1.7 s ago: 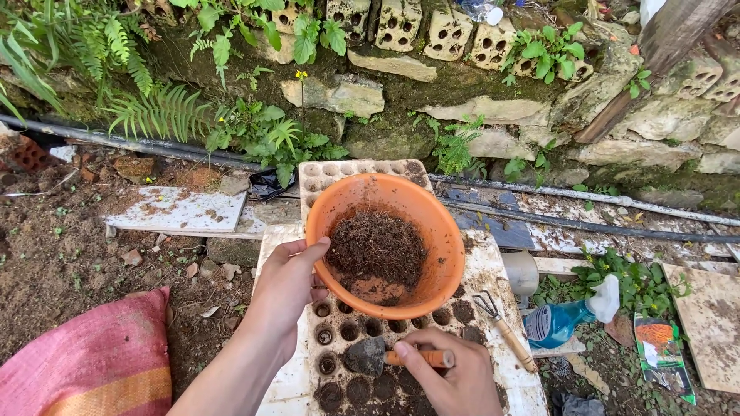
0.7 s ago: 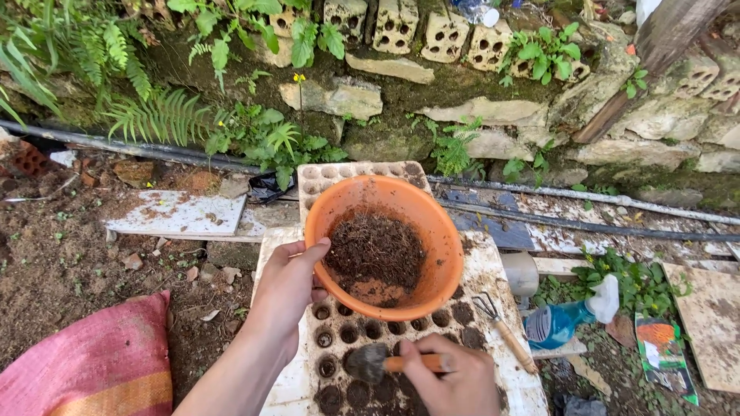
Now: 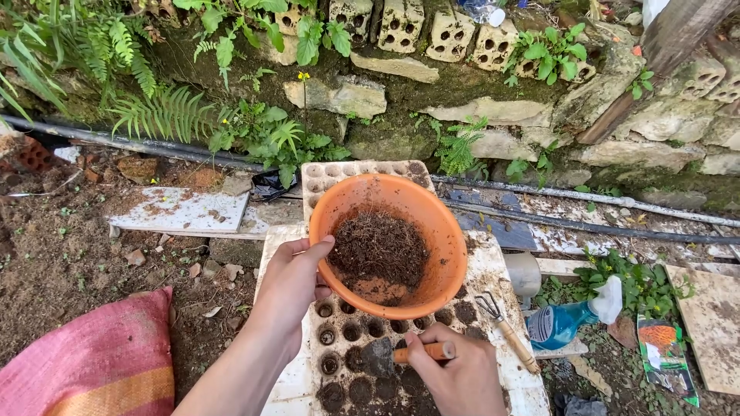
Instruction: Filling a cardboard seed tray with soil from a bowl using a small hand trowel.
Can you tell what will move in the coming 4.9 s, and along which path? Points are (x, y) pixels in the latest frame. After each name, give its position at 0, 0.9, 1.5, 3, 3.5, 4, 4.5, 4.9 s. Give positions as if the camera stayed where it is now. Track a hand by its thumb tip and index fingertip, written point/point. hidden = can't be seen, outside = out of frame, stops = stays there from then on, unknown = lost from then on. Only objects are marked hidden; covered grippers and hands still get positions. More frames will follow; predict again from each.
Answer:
small wooden-handled trowel: (404, 355) (399, 348) (399, 351) (403, 352) (399, 352) (392, 356) stops
left hand: (328, 241)/(324, 246) (329, 239)/(323, 243) (329, 241)/(325, 245) (333, 252)/(327, 237) (340, 255)/(331, 233) stops
right hand: (408, 339)/(407, 361) (407, 332)/(399, 344) (407, 333)/(401, 350) (407, 330)/(409, 355) (401, 330)/(405, 352) (395, 335)/(410, 366) (395, 338)/(399, 364) (389, 338)/(407, 368)

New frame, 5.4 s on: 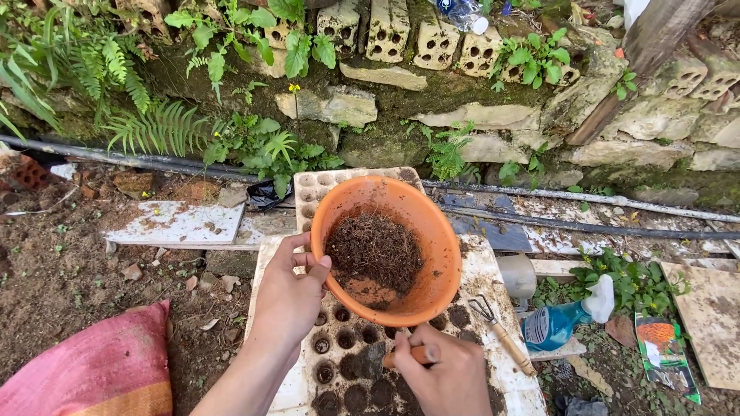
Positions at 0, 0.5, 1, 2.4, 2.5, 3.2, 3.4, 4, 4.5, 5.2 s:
orange plastic bowl: (386, 250) (394, 254) (412, 268) (419, 275) (420, 275) (413, 275) (407, 270) (416, 275) (424, 282) (421, 281)
small wooden-handled trowel: (393, 359) (487, 299) (425, 308) (436, 320) (408, 332) (402, 321) (401, 326) (448, 304) (421, 331) (437, 304)
left hand: (326, 261)/(320, 236) (334, 264)/(329, 239) (358, 285)/(349, 251) (368, 296)/(358, 266) (371, 299)/(360, 269) (366, 302)/(354, 274) (355, 294)/(345, 275) (374, 301)/(361, 271) (393, 315)/(377, 284) (399, 322)/(380, 289)
right hand: (400, 339)/(406, 369) (513, 285)/(507, 285) (429, 318)/(422, 308) (432, 320)/(428, 310) (410, 341)/(405, 326) (394, 323)/(388, 299) (405, 345)/(395, 324) (448, 323)/(440, 303) (427, 336)/(422, 327) (467, 300)/(445, 301)

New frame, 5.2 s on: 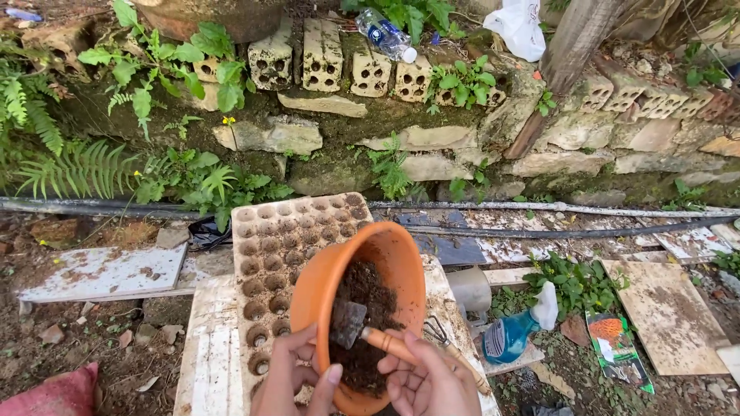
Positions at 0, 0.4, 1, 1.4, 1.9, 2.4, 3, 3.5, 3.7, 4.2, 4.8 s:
orange plastic bowl: (360, 317) (336, 295) (320, 285) (312, 279) (317, 279) (310, 283) stops
small wooden-handled trowel: (379, 339) (390, 312) (461, 304) (484, 333) (467, 390) (335, 414) outside (302, 409) (301, 410) (300, 409) (324, 415)
left hand: (340, 365)/(319, 330) (282, 327)/(268, 298) (259, 334)/(243, 306) (249, 329)/(229, 301) (239, 316)/(232, 294) (205, 303)/(221, 320) (199, 309)/(218, 301) (202, 312)/(222, 303) (205, 308)/(224, 302) (210, 304)/(227, 305) (215, 307)/(234, 310)
right hand: (408, 331)/(389, 334) (422, 308)/(402, 307) (502, 308)/(474, 306) (525, 322)/(518, 342) (496, 362)/(494, 398) (350, 378)/(352, 409) (287, 408)/outside (311, 383)/(316, 390) (310, 387)/(311, 395) (304, 385)/(315, 400) (327, 415)/(333, 408)

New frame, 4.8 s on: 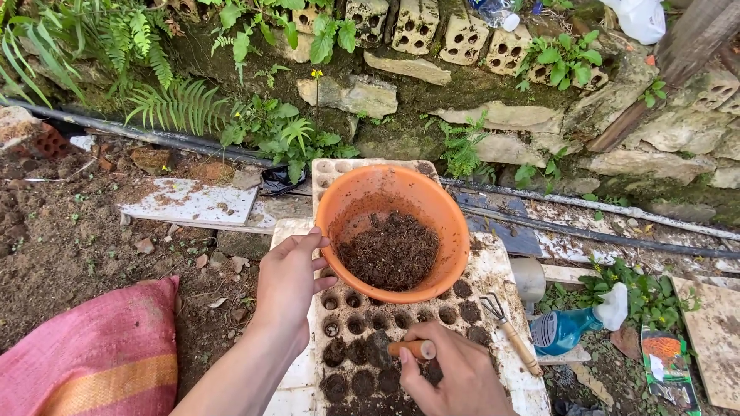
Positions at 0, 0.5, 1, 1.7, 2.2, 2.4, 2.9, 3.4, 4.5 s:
small wooden-handled trowel: (398, 349) (372, 354) (369, 353) (370, 352) (367, 352) (420, 348) (509, 359) (499, 334) (513, 321)
left hand: (315, 236)/(330, 242) (314, 239)/(327, 237) (316, 238)/(331, 238) (319, 236)/(334, 243) (322, 237)/(335, 242) (320, 240)/(332, 244) (305, 249)/(307, 248) (323, 244)/(326, 241) (319, 239)/(321, 241)
right hand: (403, 350)/(405, 346) (381, 361)/(383, 347) (374, 358)/(380, 356) (374, 350)/(382, 354) (371, 347)/(379, 356) (439, 335)/(432, 334) (534, 331)/(522, 343) (520, 303)/(511, 323) (545, 311)/(530, 314)

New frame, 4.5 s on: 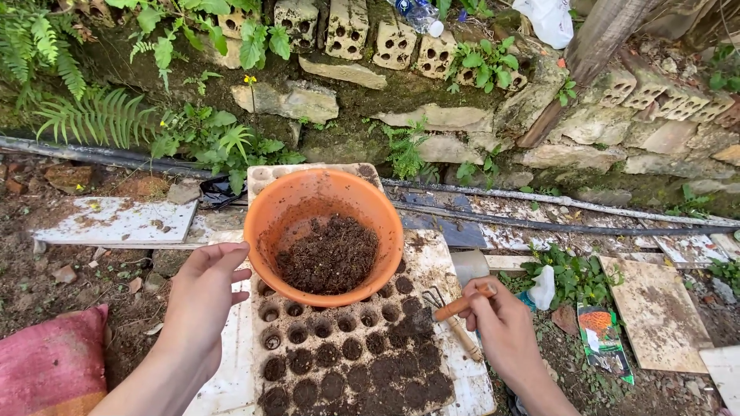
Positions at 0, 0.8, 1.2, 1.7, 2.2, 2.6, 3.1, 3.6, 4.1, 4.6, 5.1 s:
orange plastic bowl: (324, 237) (324, 237) (324, 237) (324, 237) (324, 237) (324, 237) (337, 232) (348, 247) (355, 246) stops
small wooden-handled trowel: (446, 311) (449, 328) (452, 324) (445, 334) (467, 305) (442, 278) (389, 257) (394, 271) (390, 279) (380, 283) (398, 281)
left hand: (242, 248)/(245, 250) (242, 249)/(220, 246) (175, 230)/(192, 251) unknown
right hand: (474, 297)/(461, 302) (473, 317)/(462, 327) (468, 319)/(460, 318) (463, 320)/(460, 329) (529, 321)/(495, 310) (486, 264)/(471, 261) (408, 265)/(405, 255) (421, 276)/(409, 271) (426, 277)/(412, 273) (406, 286)/(401, 282) (435, 269)/(418, 272)

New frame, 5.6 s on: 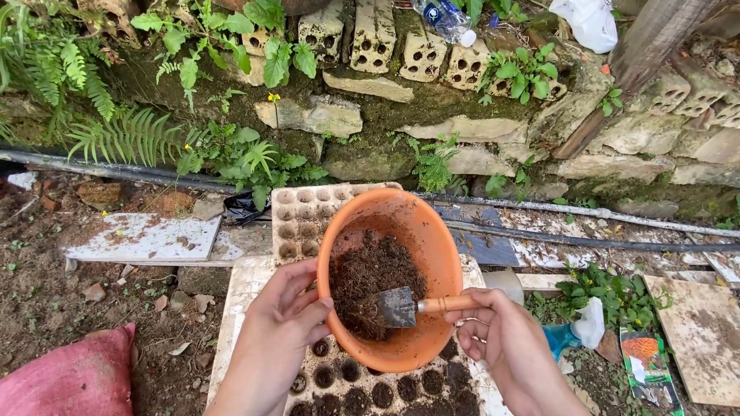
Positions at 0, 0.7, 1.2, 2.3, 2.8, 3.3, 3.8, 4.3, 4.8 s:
orange plastic bowl: (390, 280) (393, 281) (403, 285) (367, 271) (362, 274) stops
small wooden-handled trowel: (428, 305) (424, 312) (416, 311) (400, 378) (357, 400) (347, 414) outside (355, 407) outside
left hand: (331, 313)/(328, 270) (330, 303)/(330, 259) (347, 305)/(348, 261) (288, 288)/(289, 265) (288, 269)/(293, 270) stops
right hand: (480, 294)/(459, 297) (461, 307)/(443, 308) (465, 304)/(447, 304) (456, 357)/(437, 357) (386, 394)/(376, 391) outside/(350, 409) outside outside/(356, 405) outside

